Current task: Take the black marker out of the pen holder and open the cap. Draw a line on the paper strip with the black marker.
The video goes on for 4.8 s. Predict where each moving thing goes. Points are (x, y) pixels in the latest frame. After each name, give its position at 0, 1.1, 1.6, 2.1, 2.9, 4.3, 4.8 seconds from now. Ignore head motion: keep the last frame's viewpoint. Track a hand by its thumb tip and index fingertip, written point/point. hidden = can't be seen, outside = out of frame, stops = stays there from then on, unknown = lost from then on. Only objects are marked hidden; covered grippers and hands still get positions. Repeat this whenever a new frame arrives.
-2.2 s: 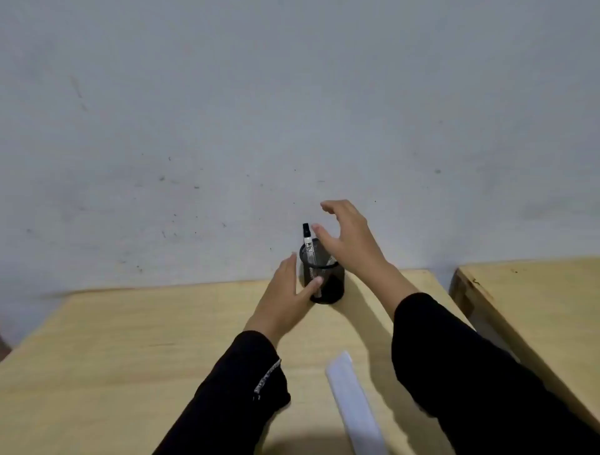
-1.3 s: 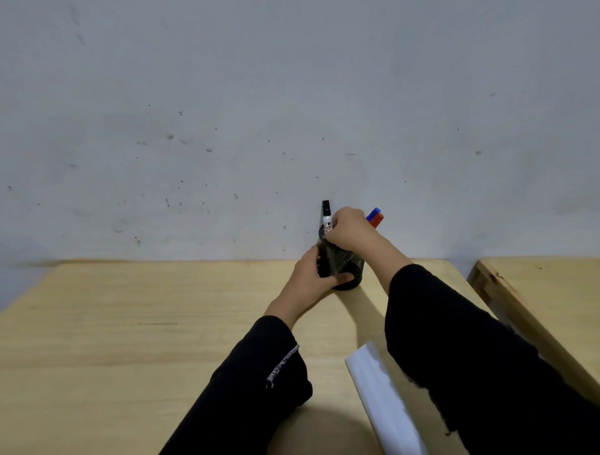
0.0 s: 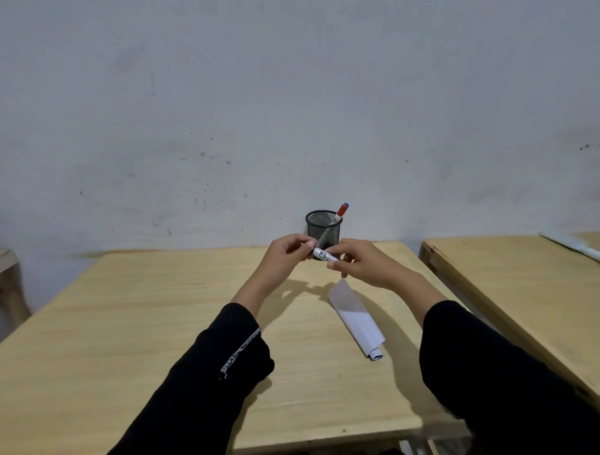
black marker: (330, 257) (346, 235) (369, 232) (363, 242) (371, 247) (363, 266) (366, 267)
black marker cap: (310, 250) (304, 241) (285, 261) (281, 279) stops
left hand: (312, 244)/(318, 244) (300, 240)/(307, 241) (284, 260)/(287, 264) (282, 282)/(282, 281) (350, 313)/(352, 312) (358, 323)/(354, 307) (358, 323)/(355, 307)
right hand: (328, 264)/(321, 261) (318, 237)/(318, 233) (340, 236)/(342, 230) (336, 248)/(337, 243) (344, 249)/(346, 248) (340, 278)/(346, 278) (345, 276)/(350, 278)

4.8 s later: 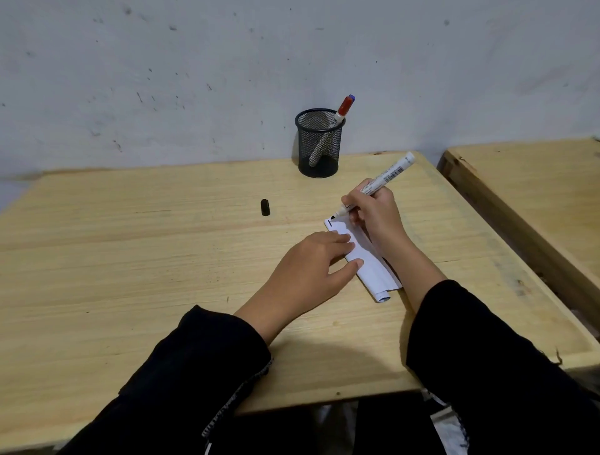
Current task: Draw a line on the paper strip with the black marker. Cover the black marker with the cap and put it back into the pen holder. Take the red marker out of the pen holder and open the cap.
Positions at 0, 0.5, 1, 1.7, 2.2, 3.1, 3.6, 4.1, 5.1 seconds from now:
black marker: (374, 186) (400, 184) (417, 166) (421, 160) (414, 164) (358, 152) (349, 155) (378, 81) (326, 114)
black marker cap: (265, 207) (265, 207) (290, 195) (338, 171) (345, 172) (315, 136) (341, 106) (414, 50) (338, 103)
left hand: (360, 258)/(357, 238) (358, 251)/(356, 237) (273, 197)/(268, 188) (333, 170)/(336, 166) (343, 165)/(345, 163) (314, 128)/(315, 122) (348, 103)/(344, 93) (319, 140)/(300, 130) (337, 157)/(311, 138)
right hand: (346, 199)/(353, 201) (366, 184)/(371, 186) (377, 167)/(382, 169) (373, 157)/(377, 158) (362, 163)/(367, 162) (370, 174)/(366, 156) (332, 173)/(340, 160) (355, 105)/(375, 81) (329, 118)/(335, 110)

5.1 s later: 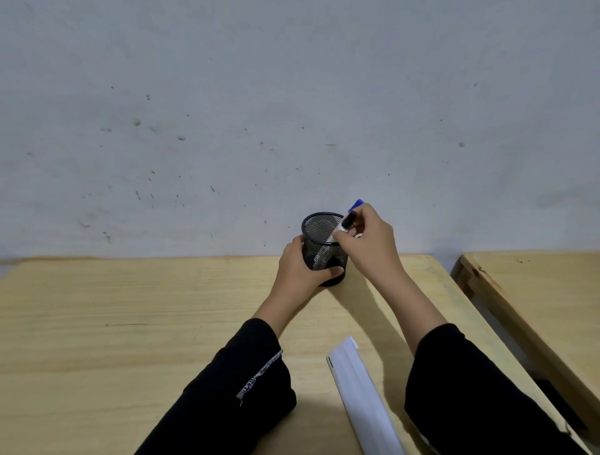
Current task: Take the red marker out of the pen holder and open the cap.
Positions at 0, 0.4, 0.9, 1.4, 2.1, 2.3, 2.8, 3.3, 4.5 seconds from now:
black marker cap: (349, 220) (360, 216) stops
red marker: (344, 235) (344, 235) (354, 214) (394, 193) (379, 290) (365, 288) (352, 302) (400, 304) (420, 302)
red marker cap: (355, 218) (355, 218) (371, 191) (424, 147) (360, 239) (348, 265) (297, 269) (316, 289) (277, 318)
black mesh pen holder: (324, 250) (326, 248) (339, 235) (342, 250) (325, 272) stops
left hand: (345, 270)/(317, 240) (344, 270)/(316, 241) (359, 261)/(329, 228) (363, 277)/(328, 251) (359, 213)/(364, 227) (348, 254)/(345, 251) (290, 254)/(292, 256) (306, 280)/(312, 281) (274, 310)/(278, 314)
right hand: (337, 230)/(345, 223) (361, 202)/(365, 207) (353, 204)/(364, 204) (399, 166)/(413, 159) (362, 260)/(354, 239) (354, 277)/(339, 260) (351, 301)/(350, 288) (361, 285)/(369, 281) (373, 289)/(381, 286)

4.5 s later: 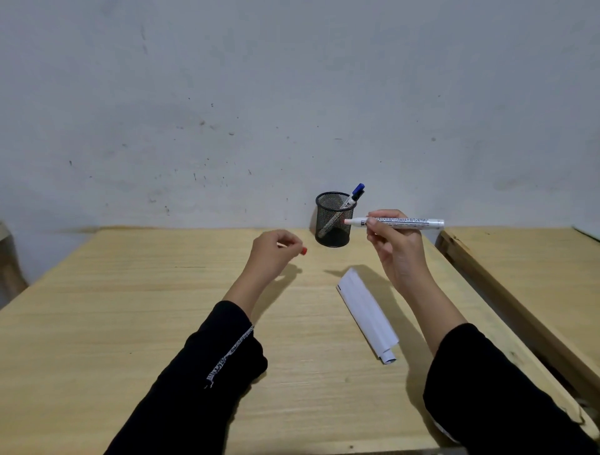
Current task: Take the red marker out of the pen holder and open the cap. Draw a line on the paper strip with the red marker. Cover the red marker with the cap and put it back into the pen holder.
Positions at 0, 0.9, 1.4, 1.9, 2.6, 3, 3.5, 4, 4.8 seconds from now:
red marker: (395, 222) (396, 235) (399, 238) (380, 260) (378, 261) (379, 261) (396, 260) (405, 259) (412, 234)
red marker cap: (303, 250) (299, 265) (296, 272) (296, 272) (296, 272) (296, 272) (296, 272) (296, 272) (331, 243)
left hand: (300, 247)/(303, 248) (298, 255)/(289, 241) (357, 314)/(359, 307) (364, 311)/(359, 305) (364, 314)/(359, 304) (364, 314)/(360, 303) (364, 313)/(358, 309) (342, 293)/(347, 289) (323, 242)/(328, 241)
right hand: (367, 221)/(372, 217) (369, 235)/(373, 229) (373, 234)/(378, 231) (359, 266)/(363, 268) (358, 267)/(363, 269) (358, 267)/(363, 272) (377, 262)/(381, 264) (385, 259)/(389, 260) (387, 232)/(391, 234)

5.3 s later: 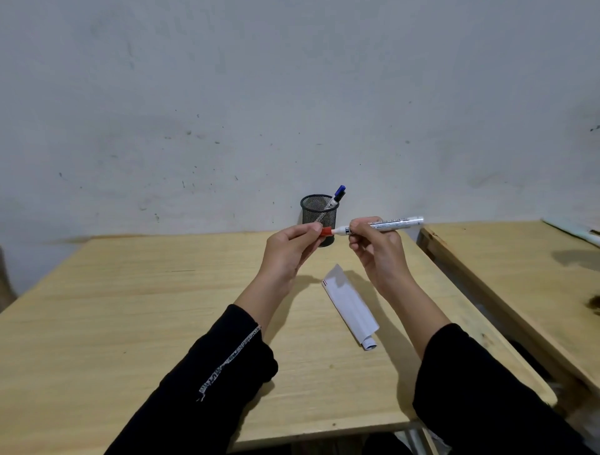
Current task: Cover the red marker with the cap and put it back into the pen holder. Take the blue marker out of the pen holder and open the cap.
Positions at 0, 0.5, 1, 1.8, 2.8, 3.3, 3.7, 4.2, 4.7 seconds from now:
red marker: (377, 226) (377, 230) (338, 223) (375, 178) (337, 193) (328, 207) stops
red marker cap: (325, 232) (332, 234) (308, 213) (400, 161) (352, 180) (346, 186) (341, 191) stops
blue marker: (329, 205) (329, 205) (329, 205) (329, 205) (329, 205) (329, 205) (328, 207) (344, 164) (344, 220)
blue marker cap: (340, 190) (340, 190) (340, 190) (340, 190) (340, 190) (340, 190) (338, 188) (359, 143) (336, 194)
left hand: (320, 227)/(323, 225) (327, 230)/(329, 229) (304, 209)/(306, 205) (310, 219)/(297, 211) (331, 228)/(315, 214) (331, 227)/(315, 214) (329, 229)/(313, 214) (316, 214)/(307, 213) (337, 180)/(336, 179)
right hand: (350, 225)/(353, 225) (349, 228)/(352, 227) (362, 236)/(362, 231) (356, 189)/(369, 181) (338, 191)/(340, 189) (335, 191)/(338, 196) (326, 197)/(335, 197) (347, 152)/(349, 148) (332, 202)/(329, 200)

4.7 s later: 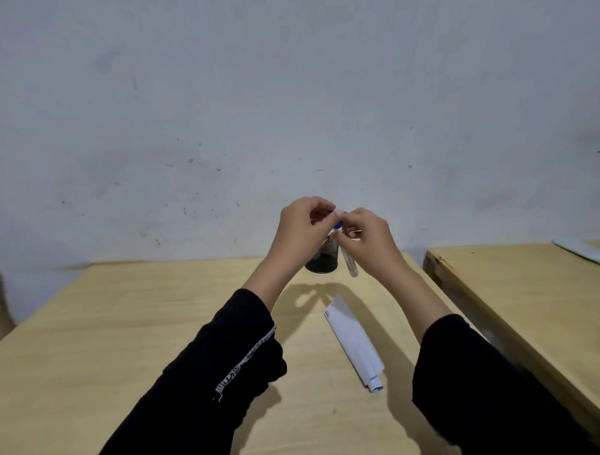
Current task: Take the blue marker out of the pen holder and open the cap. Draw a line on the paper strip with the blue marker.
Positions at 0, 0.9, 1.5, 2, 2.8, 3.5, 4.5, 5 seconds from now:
blue marker: (346, 250) (371, 248) (386, 244) (385, 260) (373, 272) (363, 284) (370, 285) (393, 282)
blue marker cap: (337, 224) (325, 244) (290, 271) (283, 298) (284, 301) (284, 301) (284, 301) (297, 292)
left hand: (338, 211)/(337, 210) (317, 243)/(320, 242) (291, 272)/(293, 276) (293, 299)/(280, 287) (350, 333)/(329, 343) (351, 335)/(330, 345) (353, 333)/(336, 336) (307, 297)/(296, 283)
right hand: (334, 232)/(330, 229) (354, 242)/(354, 239) (365, 237)/(364, 237) (362, 255)/(361, 255) (348, 269)/(347, 270) (343, 291)/(347, 290) (351, 290)/(357, 293) (373, 281)/(377, 282)

